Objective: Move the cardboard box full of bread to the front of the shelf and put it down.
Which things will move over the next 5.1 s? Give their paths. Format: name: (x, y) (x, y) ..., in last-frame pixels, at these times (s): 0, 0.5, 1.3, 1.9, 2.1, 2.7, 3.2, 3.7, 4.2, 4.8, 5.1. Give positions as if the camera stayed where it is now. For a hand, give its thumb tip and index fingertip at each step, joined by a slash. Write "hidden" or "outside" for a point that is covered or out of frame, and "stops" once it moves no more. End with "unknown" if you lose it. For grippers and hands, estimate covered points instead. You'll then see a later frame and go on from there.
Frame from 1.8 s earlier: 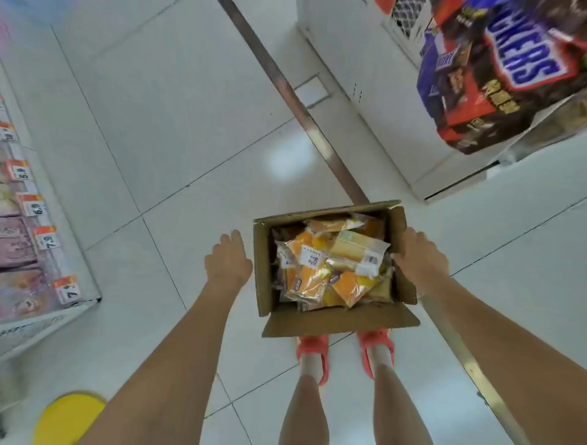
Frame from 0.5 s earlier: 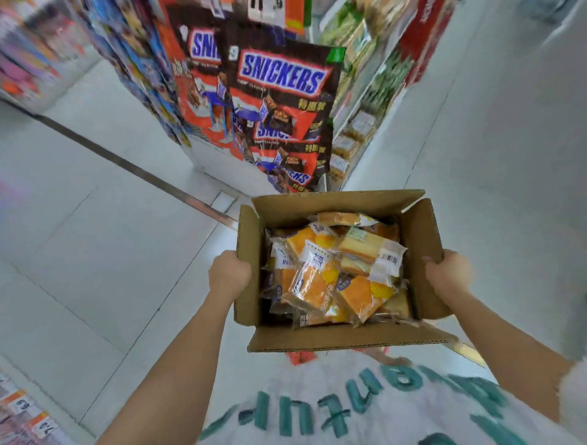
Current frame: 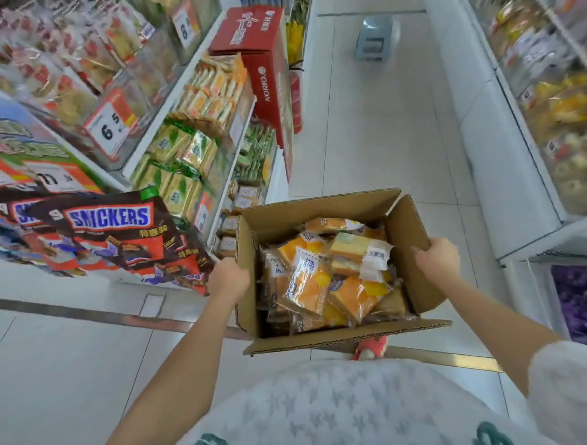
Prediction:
open cardboard box: (330, 273) (411, 147) (407, 8) outside outside outside outside outside outside (429, 6) (428, 20)
orange bread packet: (306, 283) (389, 155) (390, 12) outside outside outside outside outside outside (427, 1) (427, 16)
orange bread packet: (360, 250) (436, 140) (425, 6) outside outside outside outside outside outside (438, 8) (437, 22)
orange bread packet: (356, 270) (434, 147) (421, 6) outside outside outside outside outside outside (433, 5) (432, 19)
orange bread packet: (358, 297) (434, 166) (420, 18) outside outside outside outside outside outside (424, 9) (423, 23)
left hand: (243, 269)/(236, 272) (332, 142)/(328, 145) (353, 1)/(349, 4) outside outside outside outside outside outside outside (430, 3)/(429, 6)
right hand: (414, 249)/(418, 258) (487, 137)/(494, 146) (460, 1)/(463, 7) outside outside outside outside outside outside (437, 14)/(436, 16) (436, 27)/(434, 29)

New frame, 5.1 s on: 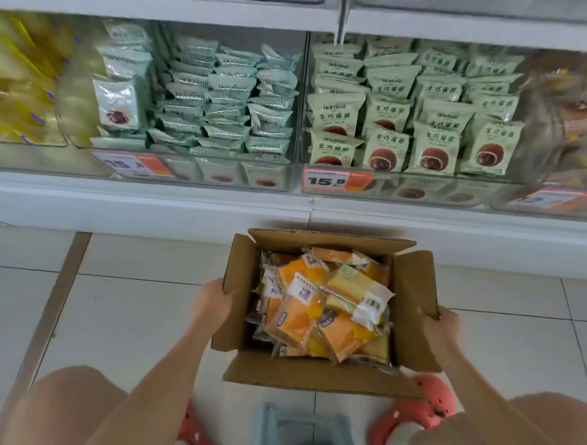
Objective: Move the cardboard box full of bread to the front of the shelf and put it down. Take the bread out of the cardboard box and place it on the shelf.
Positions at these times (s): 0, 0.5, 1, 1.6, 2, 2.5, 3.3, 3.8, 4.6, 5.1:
open cardboard box: (326, 312) (325, 294) (330, 310) (326, 295) stops
orange bread packet: (296, 310) (299, 300) (300, 314) (302, 300) (303, 292) (363, 260) outside outside outside outside
orange bread packet: (360, 290) (358, 278) (359, 291) (355, 272) (355, 272) (355, 272) hidden hidden hidden (347, 269)
orange bread packet: (345, 335) (347, 323) (349, 336) (346, 324) stops
orange bread packet: hidden (304, 336) (305, 351) (306, 333) stops
left hand: (229, 287)/(230, 290) (237, 266)/(223, 258) (267, 287)/(261, 251) (307, 274)/(299, 278) (317, 270)/(312, 272) (324, 267)/(329, 246) outside outside outside (315, 284)/(309, 267)
right hand: (420, 309)/(420, 316) (407, 283)/(417, 290) (398, 322)/(413, 296) (353, 293)/(346, 267) (319, 293)/(323, 262) (390, 259)/(387, 246) outside outside outside (348, 293)/(359, 258)

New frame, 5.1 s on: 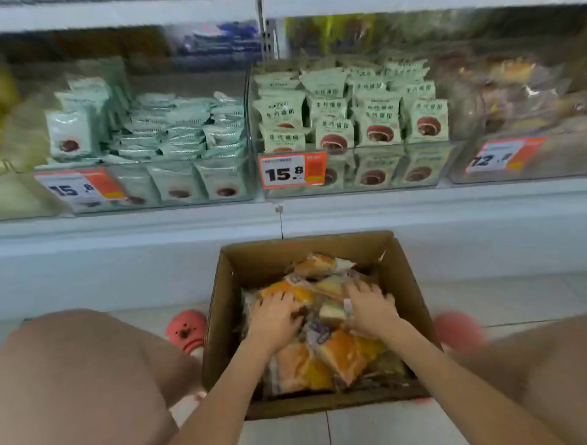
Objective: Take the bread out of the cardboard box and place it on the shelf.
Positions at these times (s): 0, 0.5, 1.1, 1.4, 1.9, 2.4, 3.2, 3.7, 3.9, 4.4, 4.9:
orange bread packet: (335, 289) (330, 262) (359, 165) outside outside outside outside stops
orange bread packet: (333, 312) (333, 312) (333, 312) (333, 312) (333, 312) (333, 312) (333, 312) (333, 312) (340, 311) (333, 290) (346, 283)
left hand: (302, 311)/(293, 294) (316, 255)/(322, 262) (277, 162)/(301, 175) outside outside outside outside (306, 335)/(305, 317) (317, 332)/(316, 323) (306, 282)/(309, 284) (309, 274)/(324, 275)
right hand: (342, 316)/(345, 275) (349, 237)/(342, 242) (399, 171)/(391, 149) outside outside outside outside (344, 339)/(347, 289) (347, 342)/(349, 298) (357, 257)/(352, 280) (384, 243)/(374, 257)

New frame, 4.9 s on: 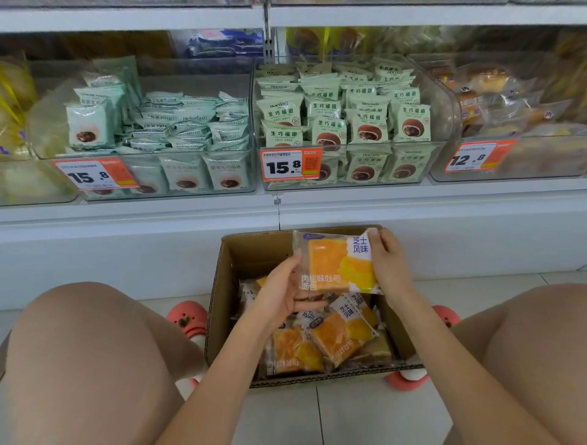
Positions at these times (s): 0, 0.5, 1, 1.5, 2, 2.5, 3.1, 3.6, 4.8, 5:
orange bread packet: (337, 262) (331, 256) (322, 240) outside outside outside outside stops
orange bread packet: (342, 332) (342, 332) (342, 332) hidden hidden hidden hidden hidden (323, 317) (318, 294)
left hand: (304, 256)/(317, 258) (285, 250)/(304, 251) (277, 239)/(289, 257) outside outside outside outside (311, 159)/(317, 145) (311, 285)/(307, 287) (283, 256)/(297, 270)
right hand: (372, 229)/(362, 242) (370, 224)/(345, 238) (360, 226)/(349, 235) outside outside outside outside (356, 149)/(342, 140) (310, 303)/(332, 304) (325, 250)/(321, 266)

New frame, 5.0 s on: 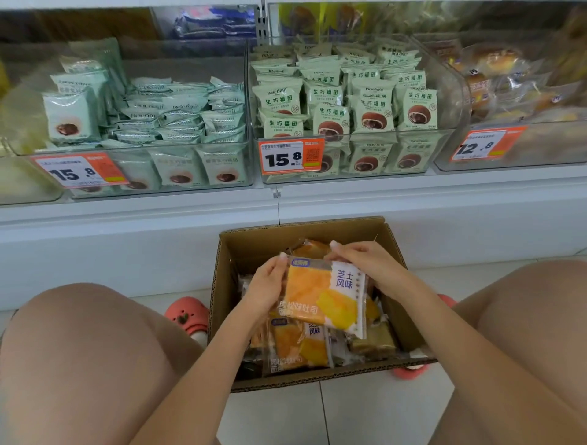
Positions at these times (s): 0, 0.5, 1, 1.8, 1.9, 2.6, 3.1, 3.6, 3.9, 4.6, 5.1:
orange bread packet: (323, 294) (322, 270) (320, 263) (326, 247) (336, 233) outside outside outside outside stops
left hand: (285, 253)/(299, 267) (277, 243)/(277, 256) (279, 242)/(292, 261) (283, 232)/(286, 254) (286, 218)/(288, 238) outside outside outside outside (295, 268)/(304, 235) (295, 324)/(292, 310)
right hand: (329, 247)/(324, 262) (357, 229)/(351, 239) (343, 242)/(339, 240) (346, 231)/(341, 233) (349, 227)/(345, 222) outside outside outside outside (359, 240)/(349, 231) (347, 328)/(340, 293)

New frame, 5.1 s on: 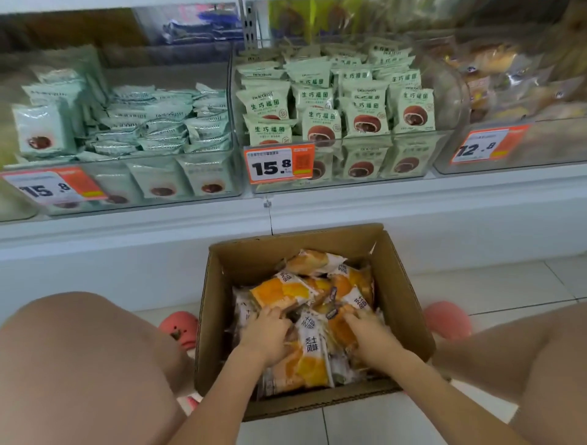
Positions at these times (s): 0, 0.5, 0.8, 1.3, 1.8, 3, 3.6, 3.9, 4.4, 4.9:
orange bread packet: (301, 361) (301, 361) (293, 367) (288, 273) outside outside hidden hidden hidden hidden
orange bread packet: (350, 317) (350, 317) (350, 317) (350, 317) (350, 317) (350, 317) (350, 317) (350, 317) (325, 328) (304, 306)
left hand: (292, 341)/(288, 326) (275, 335)/(276, 325) (275, 349)/(275, 341) (267, 256)/(254, 251) outside outside (270, 300)/(272, 286) (268, 317)/(261, 295) (317, 311)/(309, 299) (274, 281)/(286, 300)
right hand: (347, 344)/(339, 306) (326, 327)/(300, 308) (311, 342)/(299, 325) (312, 260)/(306, 240) outside outside (348, 298)/(341, 279) (340, 328)/(309, 303) (308, 304)/(318, 305) (326, 259)/(323, 280)

